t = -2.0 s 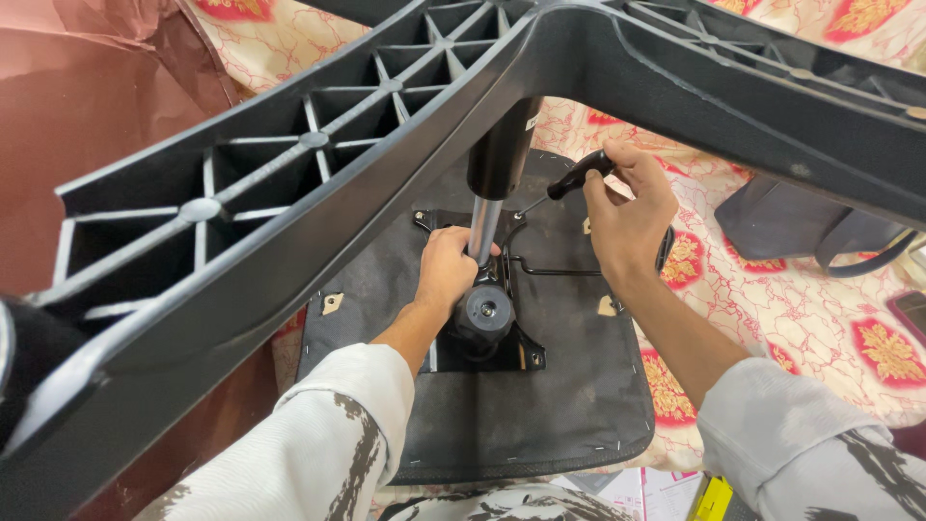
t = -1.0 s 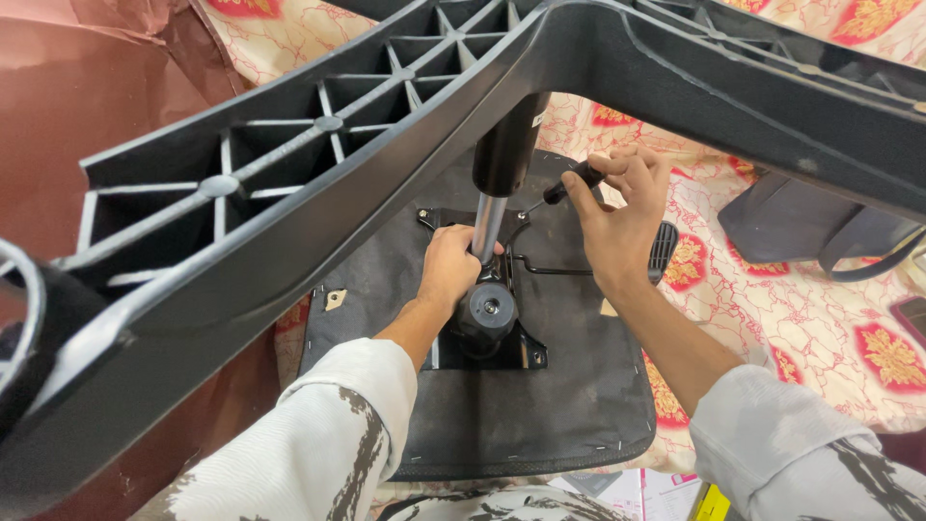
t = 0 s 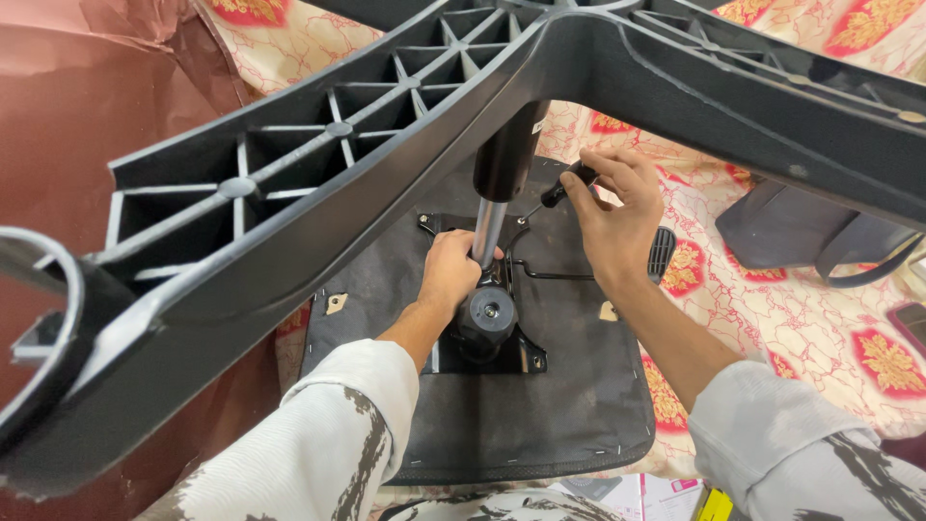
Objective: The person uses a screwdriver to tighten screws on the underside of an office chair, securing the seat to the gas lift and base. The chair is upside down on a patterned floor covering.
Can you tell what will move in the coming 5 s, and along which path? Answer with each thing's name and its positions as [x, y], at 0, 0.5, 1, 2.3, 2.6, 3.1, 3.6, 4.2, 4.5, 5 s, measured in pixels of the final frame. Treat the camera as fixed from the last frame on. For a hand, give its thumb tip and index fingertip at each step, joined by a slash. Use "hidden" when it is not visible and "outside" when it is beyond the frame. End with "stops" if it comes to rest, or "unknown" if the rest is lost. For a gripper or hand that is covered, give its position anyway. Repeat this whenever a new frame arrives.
right hand: [566, 181]/[582, 153] [573, 169]/[574, 140] [551, 172]/[561, 148] [582, 183]/[587, 146] [571, 185]/[584, 146] [562, 179]/[583, 157] [576, 177]/[583, 151] [571, 175]/[582, 160] [576, 173]/[583, 159] [576, 173]/[593, 163]

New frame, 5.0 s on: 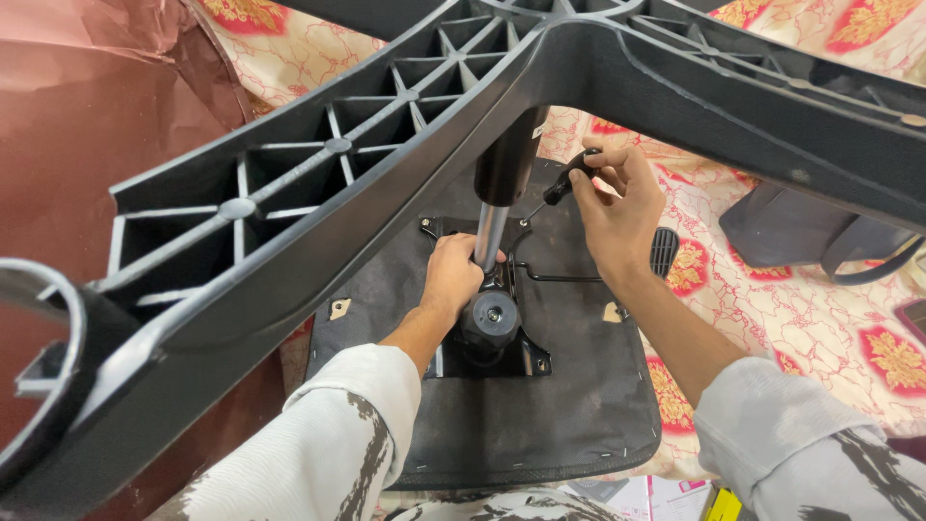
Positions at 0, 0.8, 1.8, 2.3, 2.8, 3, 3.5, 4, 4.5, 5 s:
black-handled screwdriver: [566, 181] [568, 184] [563, 190] [548, 183] [554, 198] [553, 197] [553, 197] [557, 201] [565, 202] [553, 200]
left hand: [475, 269]/[501, 260] [474, 266]/[500, 258] [474, 265]/[497, 256] [471, 261]/[496, 251] [466, 260]/[492, 253] [466, 263]/[491, 254] [483, 227]/[481, 214] [484, 234]/[478, 225] [485, 226]/[477, 224] [481, 226]/[473, 224]
right hand: [575, 174]/[592, 164] [569, 168]/[591, 150] [567, 178]/[580, 157] [554, 180]/[553, 161] [554, 193]/[574, 166] [558, 184]/[577, 161] [564, 194]/[575, 164] [564, 194]/[577, 169] [579, 204]/[596, 167] [554, 189]/[573, 164]

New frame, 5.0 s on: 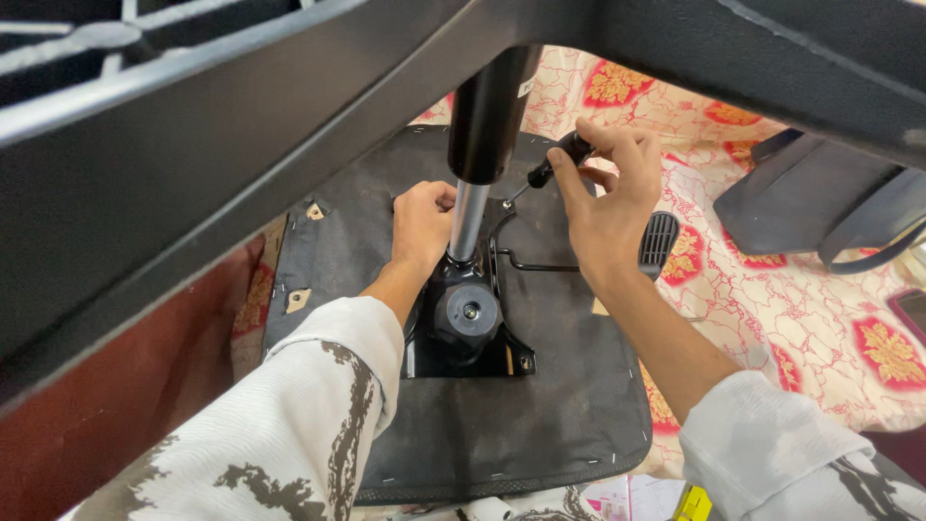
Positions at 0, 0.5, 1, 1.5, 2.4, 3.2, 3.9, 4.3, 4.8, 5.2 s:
black-handled screwdriver: [551, 166] [543, 164] [550, 165] [554, 163] [567, 161] [575, 165] [571, 148] stops
left hand: [467, 200]/[458, 198] [460, 212]/[459, 208] [458, 207]/[454, 199] [459, 206]/[461, 199] [452, 207]/[453, 205] [477, 215]/[470, 181] [477, 216]/[463, 177] [440, 183]/[459, 193] [452, 221]/[461, 222] [451, 220]/[459, 221]
right hand: [552, 153]/[575, 122] [550, 160]/[559, 121] [547, 150]/[561, 121] [545, 165]/[576, 135] [578, 164]/[599, 134] [579, 171]/[596, 143] [585, 138]/[616, 105] [572, 137]/[585, 97] [570, 142]/[574, 93] [577, 143]/[598, 123]

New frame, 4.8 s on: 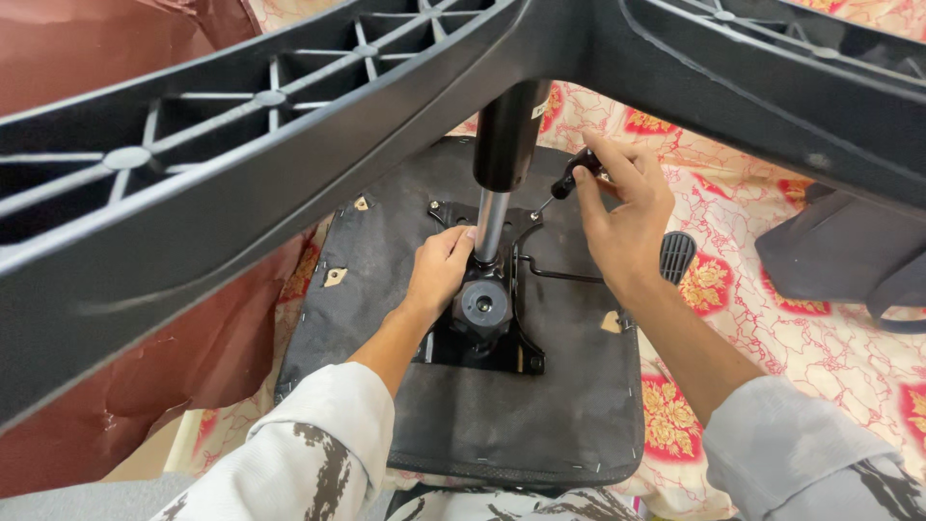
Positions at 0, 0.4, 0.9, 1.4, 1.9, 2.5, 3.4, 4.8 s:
black-handled screwdriver: [573, 177] [576, 178] [575, 188] [580, 193] [607, 216] [606, 229] [574, 247] [566, 245]
left hand: [471, 231]/[480, 234] [470, 231]/[478, 232] [468, 232]/[475, 234] [476, 225]/[481, 213] [500, 224]/[502, 205] [514, 231]/[525, 212] [508, 234]/[524, 226] [499, 249]/[522, 229]
right hand: [580, 172]/[586, 130] [588, 173]/[608, 157] [590, 189]/[603, 170] [591, 203]/[608, 163] [639, 188]/[665, 168] [639, 192]/[660, 177] [538, 264]/[566, 223] [536, 272]/[551, 230]

